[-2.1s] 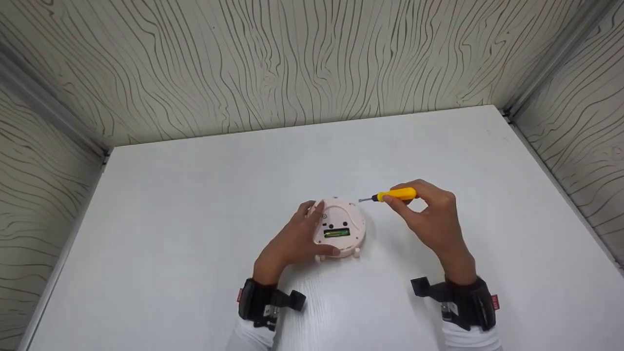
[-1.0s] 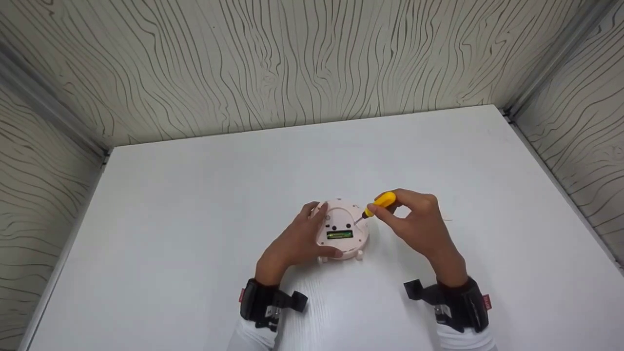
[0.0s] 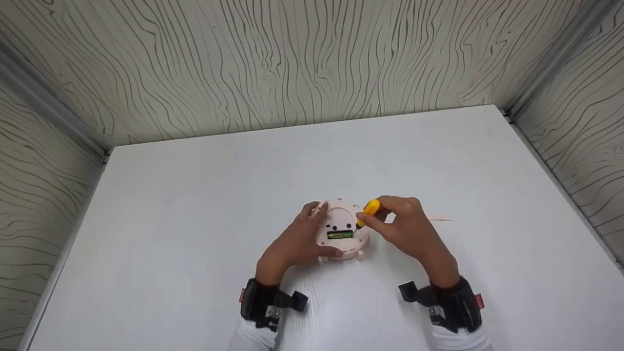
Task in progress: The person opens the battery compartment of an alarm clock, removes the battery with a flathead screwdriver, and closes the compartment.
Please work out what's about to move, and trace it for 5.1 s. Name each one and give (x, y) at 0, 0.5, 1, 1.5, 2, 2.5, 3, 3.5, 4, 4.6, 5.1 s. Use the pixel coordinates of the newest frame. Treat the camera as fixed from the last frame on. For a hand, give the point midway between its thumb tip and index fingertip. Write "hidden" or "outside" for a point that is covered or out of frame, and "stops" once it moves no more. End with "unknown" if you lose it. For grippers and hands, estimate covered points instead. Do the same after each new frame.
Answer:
yellow-handled flathead screwdriver: (367, 214) (364, 216) (355, 218) (360, 218) (363, 222) (367, 222) (376, 218) (392, 224) (382, 224) (390, 212) (392, 212)
right hand: (370, 227) (367, 228) (360, 231) (364, 231) (364, 234) (367, 233) (376, 228) (401, 232) (393, 236) (403, 227) (405, 224)

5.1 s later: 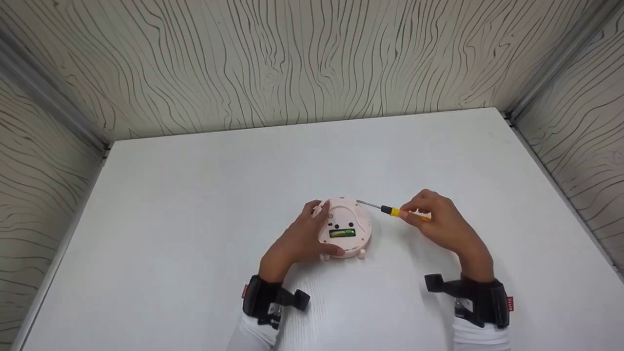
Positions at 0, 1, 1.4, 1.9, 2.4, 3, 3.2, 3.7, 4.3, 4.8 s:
yellow-handled flathead screwdriver: (394, 212) (406, 209) (407, 216) stops
right hand: (406, 224) (413, 225) (414, 230) (412, 231) (420, 215) (427, 197) (425, 198) stops

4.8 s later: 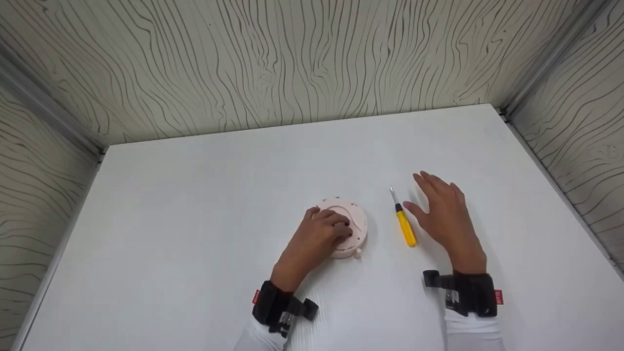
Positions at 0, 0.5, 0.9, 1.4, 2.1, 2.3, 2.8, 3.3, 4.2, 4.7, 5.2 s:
green AA battery: hidden hidden hidden (337, 232) (331, 231) (329, 231) (324, 231) (319, 229) (276, 223) (252, 226) (241, 232)
left hand: (355, 242) (354, 241) (354, 242) (353, 240) (345, 235) (342, 235) (331, 238) (324, 238) (278, 230) (254, 232) (239, 238)

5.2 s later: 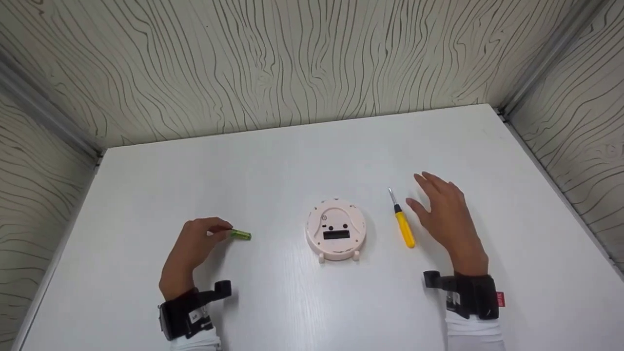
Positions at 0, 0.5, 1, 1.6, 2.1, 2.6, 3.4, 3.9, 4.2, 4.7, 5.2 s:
left hand: (238, 241) (236, 244) (237, 243) (236, 242) (236, 241) (240, 233) (263, 223) (289, 220) (307, 224) (330, 232) unknown

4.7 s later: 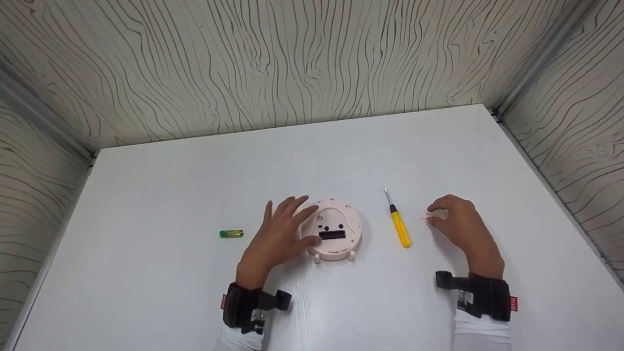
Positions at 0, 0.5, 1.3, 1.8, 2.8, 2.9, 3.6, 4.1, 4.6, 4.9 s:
pale pink battery cover: (431, 216) (431, 217) (428, 218) (428, 217) (418, 212) (413, 211) (373, 214) (350, 220) (337, 227) (333, 229)
right hand: (435, 225) (436, 227) (434, 228) (436, 227) (418, 219) (413, 219) (379, 222) (360, 229) (348, 235) (343, 238)

